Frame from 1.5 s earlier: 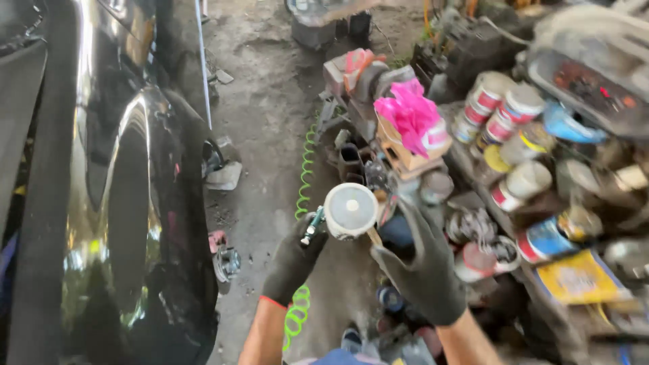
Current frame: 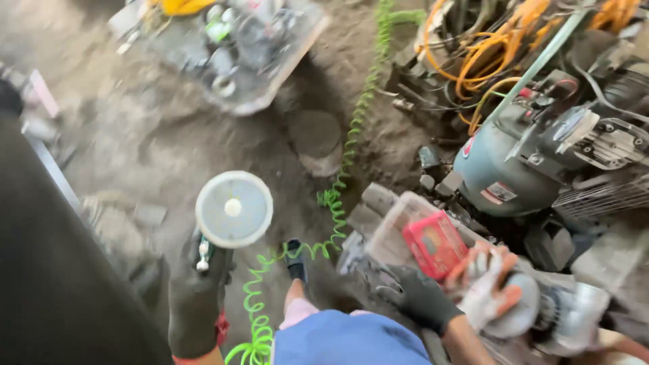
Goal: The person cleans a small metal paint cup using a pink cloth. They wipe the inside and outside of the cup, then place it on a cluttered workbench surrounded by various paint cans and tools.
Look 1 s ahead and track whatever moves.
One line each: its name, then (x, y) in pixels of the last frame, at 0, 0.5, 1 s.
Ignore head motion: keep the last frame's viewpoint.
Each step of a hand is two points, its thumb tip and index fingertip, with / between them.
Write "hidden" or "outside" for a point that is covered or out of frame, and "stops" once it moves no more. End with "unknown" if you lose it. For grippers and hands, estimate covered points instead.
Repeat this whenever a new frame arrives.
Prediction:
paint spray gun with round white-lidded cup: (229, 217) (246, 179) (259, 149)
right hand: (381, 293)/(385, 269) (358, 191)/(370, 181) (379, 196)/(381, 185)

